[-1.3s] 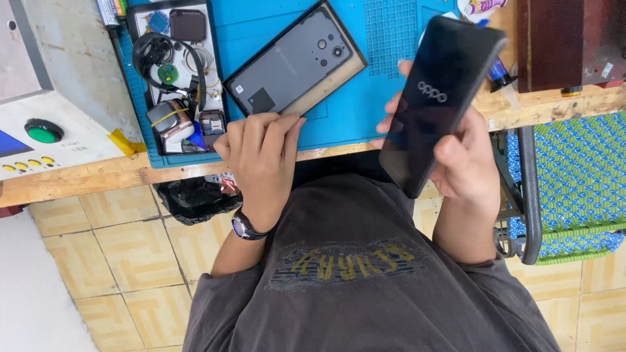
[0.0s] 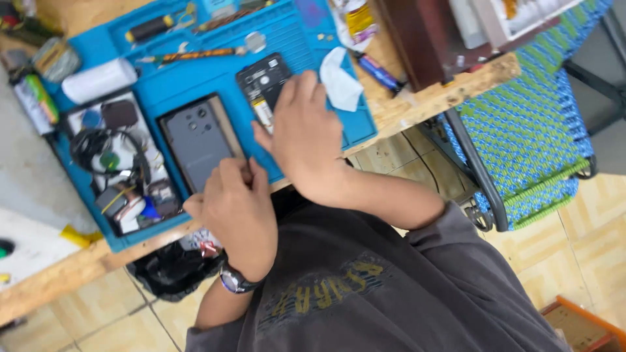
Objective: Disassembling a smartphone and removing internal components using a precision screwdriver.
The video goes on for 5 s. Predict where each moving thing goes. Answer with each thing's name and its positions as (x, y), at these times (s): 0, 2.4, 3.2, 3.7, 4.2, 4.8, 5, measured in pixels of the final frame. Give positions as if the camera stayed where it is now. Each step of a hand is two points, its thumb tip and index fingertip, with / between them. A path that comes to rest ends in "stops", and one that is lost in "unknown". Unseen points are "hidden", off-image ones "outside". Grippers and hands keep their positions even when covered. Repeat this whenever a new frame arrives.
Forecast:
black smartphone with exposed battery: (274, 108) (296, 104) stops
orange patterned precision screwdriver with silver cap: hidden hidden (210, 94) (249, 100) (283, 113) (295, 123) (294, 123)
gray phone back cover: (201, 152) (217, 147) stops
shallow black cardboard box tray: (205, 152) (222, 144) stops
left hand: (246, 162)/(247, 181) (243, 161)/(220, 154) (235, 167)/(218, 164) (239, 175)/(205, 163) (251, 188)/(235, 184) stops

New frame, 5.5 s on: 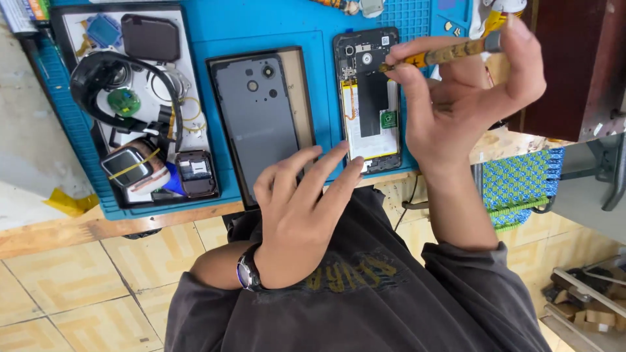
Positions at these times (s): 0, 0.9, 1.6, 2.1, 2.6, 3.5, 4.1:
orange patterned precision screwdriver with silver cap: (442, 55) (419, 55) (408, 64) (410, 69) (417, 70) (405, 55) (464, 109)
left hand: (353, 175)/(359, 163) (365, 176)/(365, 165) (365, 177)/(362, 168) (301, 116)/(291, 115) (300, 114)/(294, 118) (322, 169)/(318, 170) (360, 206)/(331, 207)
right hand: (411, 53)/(504, 39) (390, 59)/(462, 37) (375, 73)/(444, 52) (407, 73)/(448, 46) (408, 69)/(449, 43) (380, 67)/(433, 34) (414, 112)/(561, 67)

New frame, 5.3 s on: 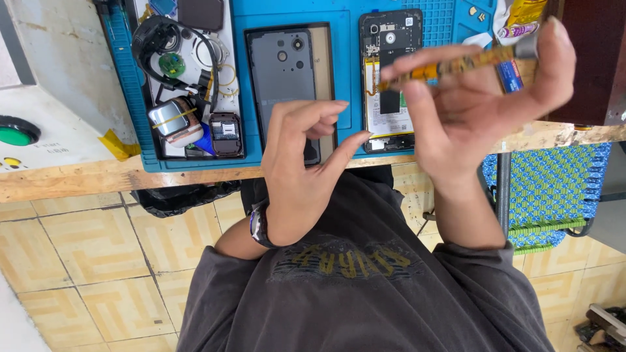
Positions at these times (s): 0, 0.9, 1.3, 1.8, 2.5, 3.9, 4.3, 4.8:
orange patterned precision screwdriver with silver cap: (455, 66) (397, 31) (390, 38) (391, 34) (388, 33) (501, 89) (508, 108) (487, 108)
left hand: (365, 136)/(342, 109) (316, 123)/(315, 109) (307, 62)/(300, 54) (316, 61)/(309, 66) (322, 63)/(314, 71) (376, 145)/(395, 128) (381, 128)/(380, 116) (382, 119)/(386, 104)
right hand: (412, 71)/(536, 40) (381, 49)/(425, 13) (380, 43)/(414, 9) (377, 47)/(408, 5) (378, 43)/(401, 8) (438, 84)/outside (433, 95)/outside (422, 98)/(621, 123)

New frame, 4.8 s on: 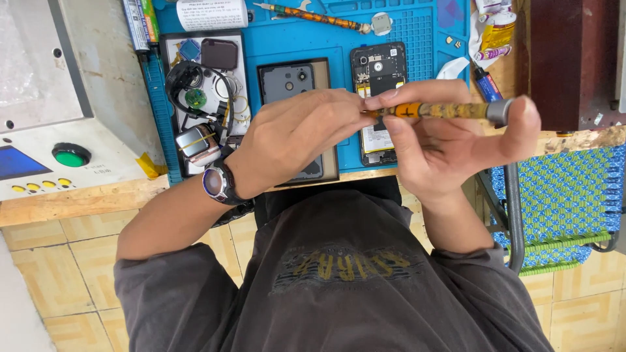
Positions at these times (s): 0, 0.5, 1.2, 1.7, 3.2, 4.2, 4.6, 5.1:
orange patterned precision screwdriver with silver cap: (438, 110) (469, 37) (442, 36) (429, 44) (431, 44) (422, 45) (445, 88) (448, 98)
left hand: (364, 126)/(365, 114) (321, 84)/(313, 79) (317, 79)/(305, 80) (320, 82)/(314, 81) (357, 99)/(361, 91) (359, 105)/(361, 107) (369, 140)/(367, 141) (369, 143)/(365, 140)
right hand: (396, 109)/(512, 110) (442, 47)/(526, 6) (418, 49)/(480, 8) (407, 61)/(457, 21) (412, 58)/(449, 25) (405, 58)/(444, 17) (423, 102)/(516, 43) (419, 112)/(522, 64)

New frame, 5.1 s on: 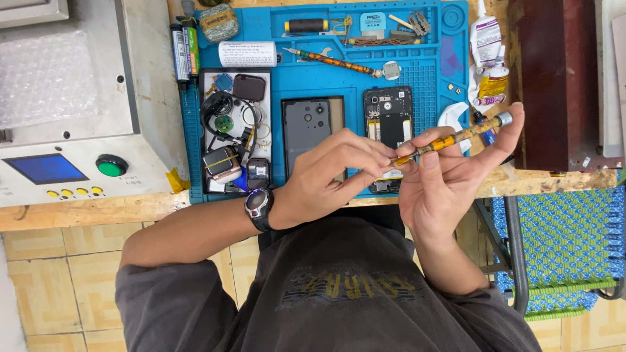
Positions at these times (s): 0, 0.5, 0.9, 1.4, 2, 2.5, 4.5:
orange patterned precision screwdriver with silver cap: (452, 140) (449, 140) (459, 142) (401, 62) (388, 63) (390, 72) (387, 72)
gray phone back cover: (309, 151) (309, 151) (309, 151) (309, 151) (309, 151) (309, 151) (327, 143)
left hand: (384, 175)/(381, 172) (381, 174)/(380, 172) (386, 174)/(382, 159) (302, 67)/(278, 64) (305, 61)/(280, 55) (282, 112)/(279, 111) (302, 109)/(296, 103)
right hand: (427, 151)/(516, 116) (427, 150)/(512, 116) (432, 142)/(531, 121) (384, 76)/(421, 44) (374, 79)/(404, 45) (387, 82)/(400, 52) (381, 72)/(385, 72)

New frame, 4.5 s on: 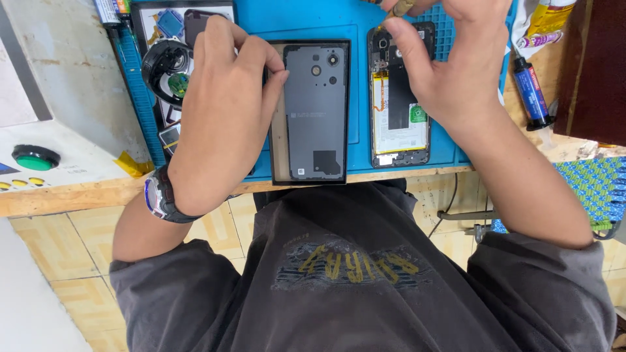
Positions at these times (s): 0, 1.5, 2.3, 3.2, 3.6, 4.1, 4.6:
orange patterned precision screwdriver with silver cap: (399, 10) (481, 108) (466, 113) (552, 37) outside outside outside
left hand: (277, 70)/(268, 64) (374, 152)/(381, 134) (374, 160)/(368, 126) (355, 116)/(326, 58) (225, 23)/(207, 21) (202, 8)/(207, 11) (249, 9)/(249, 37)
right hand: (390, 11)/(395, 11) (434, 123)/(589, 70) (428, 132)/(563, 87) (464, 55)/outside outside (458, 9)/outside (440, 23)/outside

